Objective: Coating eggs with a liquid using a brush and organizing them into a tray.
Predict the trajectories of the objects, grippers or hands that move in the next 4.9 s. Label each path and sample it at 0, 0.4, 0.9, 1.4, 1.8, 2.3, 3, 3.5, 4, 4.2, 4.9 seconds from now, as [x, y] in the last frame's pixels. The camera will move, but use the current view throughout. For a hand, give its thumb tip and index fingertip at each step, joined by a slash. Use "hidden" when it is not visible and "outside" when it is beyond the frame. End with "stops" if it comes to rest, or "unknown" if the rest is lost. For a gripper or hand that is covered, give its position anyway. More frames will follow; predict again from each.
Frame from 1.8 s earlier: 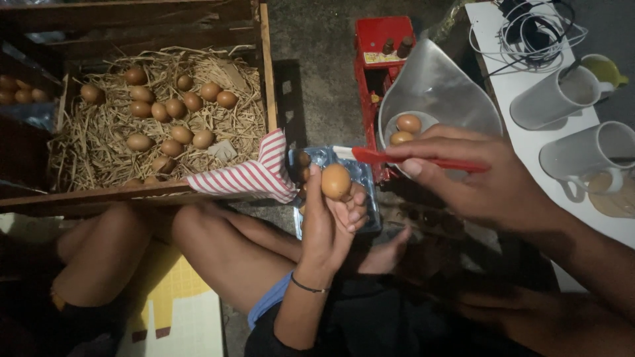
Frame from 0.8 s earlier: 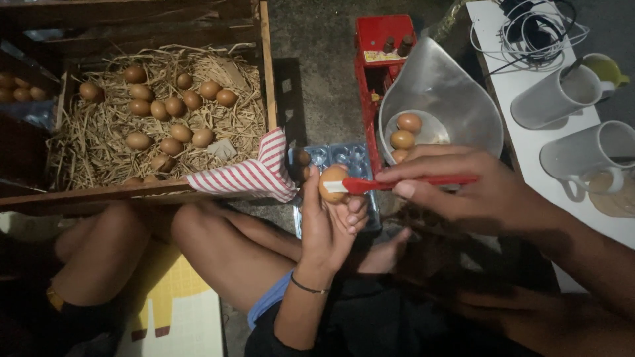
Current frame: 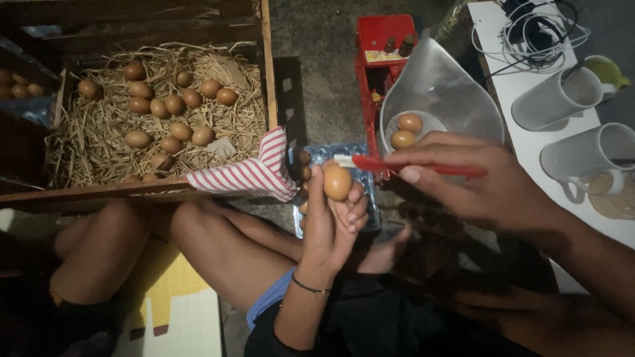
red brush with white bristles: [411, 167] [407, 170] [405, 185] [402, 179] [403, 197] [412, 168] [408, 183] [407, 179] [406, 178] [411, 166] [397, 209]
left hand: [314, 169]/[338, 164] [314, 169]/[339, 161] [316, 169]/[346, 177] [314, 170]/[337, 155] [308, 170]/[335, 161] [309, 170]/[335, 162] [321, 174]/[343, 156] [318, 172]/[342, 152] [309, 171]/[330, 155] [314, 171]/[330, 153] [316, 174]/[333, 158]
right hand: [411, 182]/[389, 166] [410, 183]/[384, 169] [411, 194]/[386, 184] [410, 201]/[385, 184] [410, 212]/[384, 200] [416, 186]/[396, 168] [408, 197]/[387, 182] [409, 197]/[386, 179] [407, 194]/[382, 177] [412, 186]/[389, 165] [396, 225]/[380, 221]

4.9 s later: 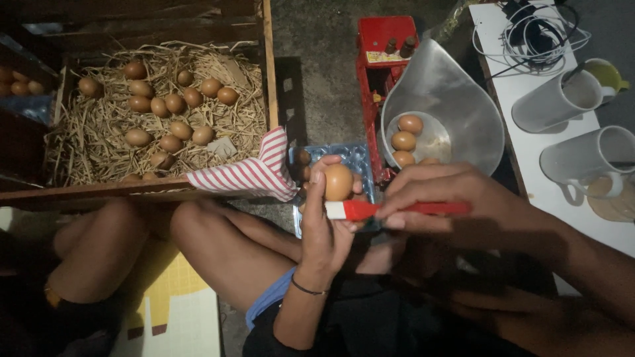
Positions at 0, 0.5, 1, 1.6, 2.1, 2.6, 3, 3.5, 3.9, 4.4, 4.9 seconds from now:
red brush with white bristles: [399, 209] [404, 199] [417, 165] [421, 164] [417, 176] [407, 192] [412, 196] [407, 195] [405, 201] [407, 183] [404, 184]
left hand: [317, 173]/[334, 157] [317, 174]/[343, 158] [317, 176]/[337, 161] [320, 175]/[340, 159] [323, 175]/[343, 160] stops
right hand: [398, 226]/[381, 222] [407, 213]/[383, 200] [414, 181]/[393, 158] [418, 179]/[395, 159] [413, 190]/[393, 175] [406, 203]/[384, 193] [411, 209]/[390, 198] [405, 206]/[385, 194] [406, 208]/[386, 201] [408, 191]/[389, 182] [404, 193]/[384, 185]

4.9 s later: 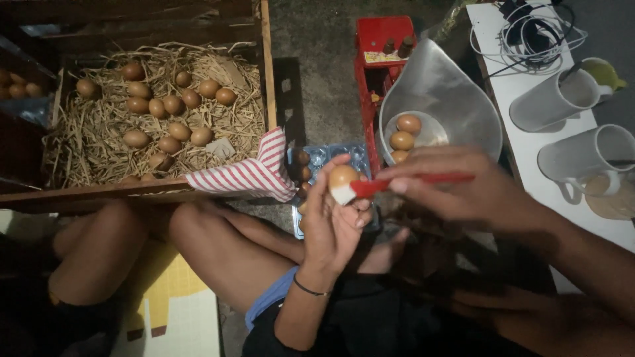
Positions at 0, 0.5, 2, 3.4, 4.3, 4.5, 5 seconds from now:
red brush with white bristles: [403, 182] [404, 189] [446, 150] [422, 155] [418, 162] [408, 179] [425, 180]
right hand: [404, 191]/[383, 183] [404, 203]/[382, 191] [437, 157]/[423, 145] [420, 169]/[399, 151] [416, 178]/[394, 161] [407, 200]/[387, 186] [415, 197]/[405, 191]

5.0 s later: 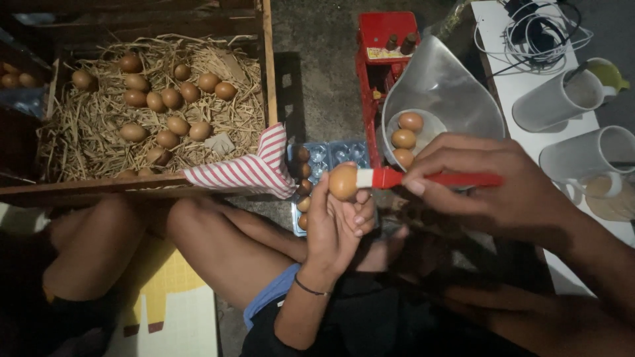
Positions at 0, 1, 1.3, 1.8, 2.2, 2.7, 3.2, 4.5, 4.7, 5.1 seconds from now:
brown egg: [344, 182] [343, 187] [344, 186] [346, 185] [343, 184] [335, 186] [336, 182] [330, 186] stops
red brush with white bristles: [429, 179] [410, 178] [427, 168] [426, 170] [429, 162] [422, 148] [404, 178] [403, 157] [393, 186] [405, 153]
left hand: [325, 174]/[353, 164] [319, 173]/[348, 163] [327, 176]/[352, 164] [327, 173]/[353, 162] [323, 175]/[349, 159] [316, 173]/[339, 163] [315, 175]/[339, 162] [306, 172]/[338, 178] [306, 169]/[334, 157] [304, 169]/[329, 155]
right hand: [418, 197]/[408, 191] [410, 189]/[387, 178] [424, 179]/[403, 166] [426, 178]/[403, 173] [424, 175]/[405, 162] [418, 163]/[399, 145] [406, 185]/[386, 177] [401, 175]/[380, 154] [395, 197]/[367, 184] [403, 168]/[380, 147]

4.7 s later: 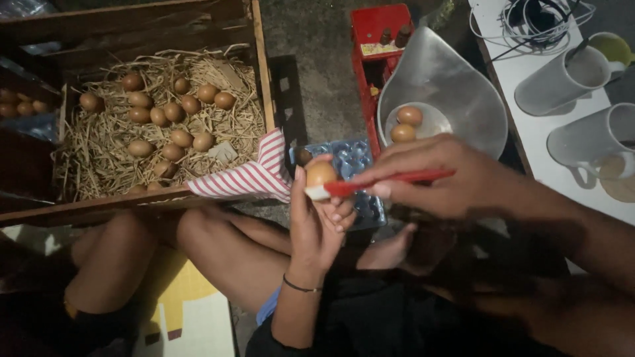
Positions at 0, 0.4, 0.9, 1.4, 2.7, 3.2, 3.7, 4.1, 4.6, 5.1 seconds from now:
brown egg: [321, 179] [321, 183] [319, 182] [312, 177] [319, 183] [325, 181] [322, 185] [304, 187] [322, 186] [327, 191]
red brush with white bristles: [381, 182] [390, 149] [388, 172] [373, 195] [386, 161] [382, 184] [410, 131] [367, 134] [399, 138] [401, 133]
left hand: [299, 171]/[326, 157] [297, 171]/[321, 156] [296, 171]/[325, 159] [288, 168]/[317, 156] [299, 170]/[325, 161] [305, 171]/[326, 164] [296, 175]/[328, 164] [273, 176]/[309, 168] [293, 173]/[323, 167] [302, 172]/[337, 168]
right hand: [384, 193]/[355, 182] [390, 164]/[366, 145] [389, 180]/[372, 177] [380, 215]/[352, 203] [387, 168]/[366, 161] [383, 192]/[360, 189] [407, 148]/[389, 129] [361, 144]/[345, 135] [397, 132]/[378, 142] [395, 132]/[378, 138]

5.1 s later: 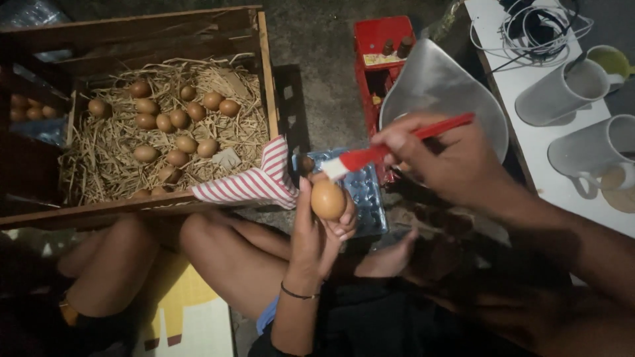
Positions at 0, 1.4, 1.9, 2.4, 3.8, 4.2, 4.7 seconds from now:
red brush with white bristles: [399, 144] [404, 156] [409, 145] [387, 192] [413, 152] [397, 187] [416, 149]
left hand: [303, 180]/[338, 177] [293, 177]/[329, 173] [296, 176]/[330, 173] [306, 181]/[326, 168] [308, 180]/[338, 176] stops
right hand: [393, 144]/[377, 148] [400, 156]/[385, 159] [404, 145]/[391, 149] [380, 205]/[373, 202] [407, 163]/[394, 155] [391, 198]/[381, 193] [413, 147]/[400, 144]

